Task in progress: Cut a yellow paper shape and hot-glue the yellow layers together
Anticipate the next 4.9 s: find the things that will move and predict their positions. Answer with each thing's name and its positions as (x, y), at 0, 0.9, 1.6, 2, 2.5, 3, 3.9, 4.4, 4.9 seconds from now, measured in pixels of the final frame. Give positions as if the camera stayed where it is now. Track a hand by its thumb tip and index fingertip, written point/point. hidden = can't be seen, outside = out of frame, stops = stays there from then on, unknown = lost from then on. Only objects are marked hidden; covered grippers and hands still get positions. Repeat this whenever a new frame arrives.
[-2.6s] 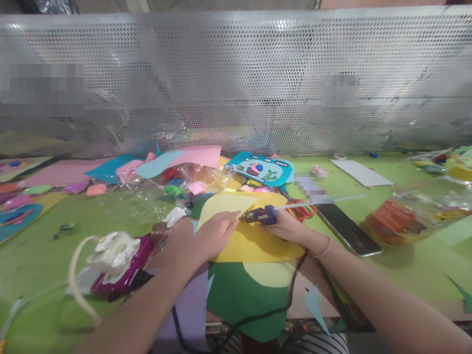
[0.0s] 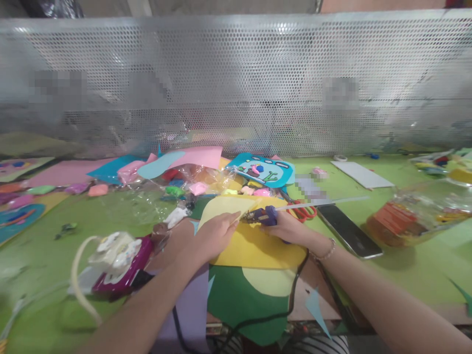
blue hot glue gun: (264, 216) (264, 216) (268, 214) (270, 211) (273, 205) stops
left hand: (236, 222)/(242, 212) (237, 221)/(243, 210) (237, 219)/(244, 211) (234, 218)/(240, 211) (234, 218)/(242, 210) (233, 217)/(239, 217) (234, 217)/(229, 229) stops
right hand: (263, 229)/(263, 226) (261, 227)/(259, 223) (264, 224)/(262, 220) (267, 222)/(264, 218) (265, 216)/(269, 214) (265, 215)/(266, 217) (265, 217)/(271, 221) (265, 219)/(276, 225) (265, 219)/(276, 226)

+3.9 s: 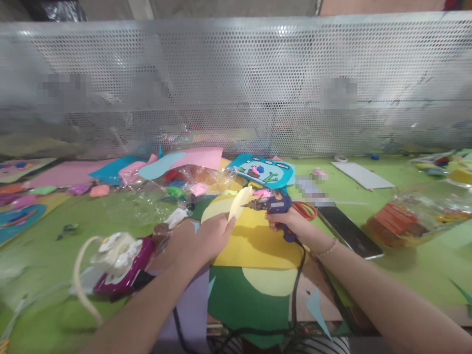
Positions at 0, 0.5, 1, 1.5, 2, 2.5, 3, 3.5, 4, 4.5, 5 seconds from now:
left hand: (234, 217)/(230, 230) (234, 218)/(230, 230) (234, 218)/(230, 230) (231, 214)/(229, 222) (226, 215)/(232, 198) (227, 219)/(234, 202) (235, 219)/(240, 215) (236, 219)/(238, 221) (236, 219)/(235, 226) stops

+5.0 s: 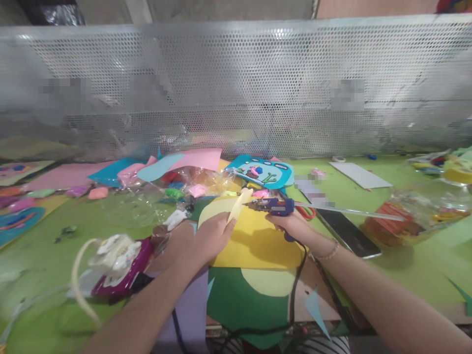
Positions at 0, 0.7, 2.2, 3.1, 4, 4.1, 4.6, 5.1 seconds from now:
blue hot glue gun: (277, 207) (273, 210) (264, 222) (260, 228) (265, 219) stops
right hand: (268, 218)/(278, 225) (265, 222)/(267, 223) (261, 230)/(254, 227) (269, 235)/(272, 235) (265, 227)/(267, 229) (265, 227)/(267, 229) (270, 228)/(272, 230) (269, 226)/(271, 228)

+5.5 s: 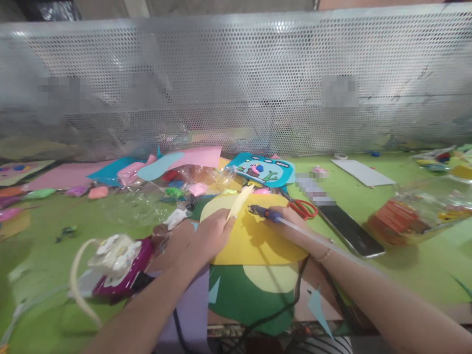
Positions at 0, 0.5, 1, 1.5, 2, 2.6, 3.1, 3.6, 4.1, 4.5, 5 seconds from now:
blue hot glue gun: (267, 213) (266, 217) (266, 220) (267, 222) (267, 224) (267, 228) (267, 228) (267, 227) (267, 226) (267, 222) (266, 220)
right hand: (269, 222)/(271, 222) (269, 225)/(271, 226) (270, 227)/(270, 230) (276, 230)/(273, 232) (271, 231)/(273, 233) (274, 236)/(276, 239) (272, 235)/(274, 238) (271, 234)/(274, 237) (272, 233)/(274, 236) (271, 229)/(271, 231) (269, 226)/(269, 228)

